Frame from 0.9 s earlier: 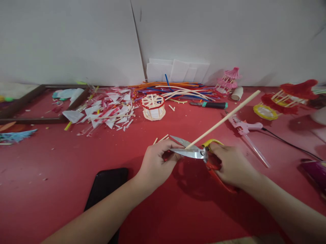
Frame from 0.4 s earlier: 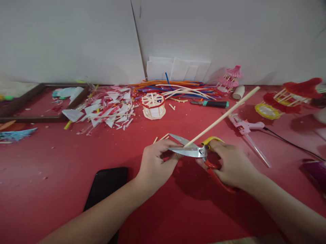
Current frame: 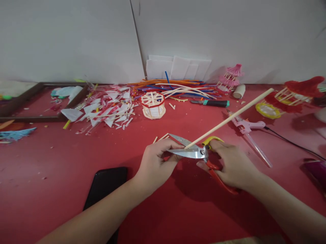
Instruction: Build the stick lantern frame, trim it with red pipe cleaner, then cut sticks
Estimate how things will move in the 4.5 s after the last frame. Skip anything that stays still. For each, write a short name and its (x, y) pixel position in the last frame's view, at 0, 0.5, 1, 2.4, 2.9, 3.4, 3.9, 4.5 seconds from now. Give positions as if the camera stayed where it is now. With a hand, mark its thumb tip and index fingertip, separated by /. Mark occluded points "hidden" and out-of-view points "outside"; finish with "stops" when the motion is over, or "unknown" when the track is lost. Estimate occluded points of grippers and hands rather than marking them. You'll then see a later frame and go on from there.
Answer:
long pale wooden stick: (226, 121) (227, 121) (227, 118) (229, 119) (229, 119) (226, 119) (231, 120) (235, 121)
left hand: (179, 152)/(185, 153) (180, 154)/(184, 155) (182, 153)/(185, 156) (186, 157)/(186, 157) (186, 156)/(184, 157) (183, 156)/(182, 155) (181, 158)/(183, 155) (183, 159)/(182, 156)
right hand: (198, 161)/(208, 155) (203, 162)/(210, 157) (205, 161)/(210, 157) (209, 162)/(210, 154) (210, 164)/(210, 157) (201, 160)/(209, 156) (202, 160)/(211, 154) (206, 161)/(211, 156)

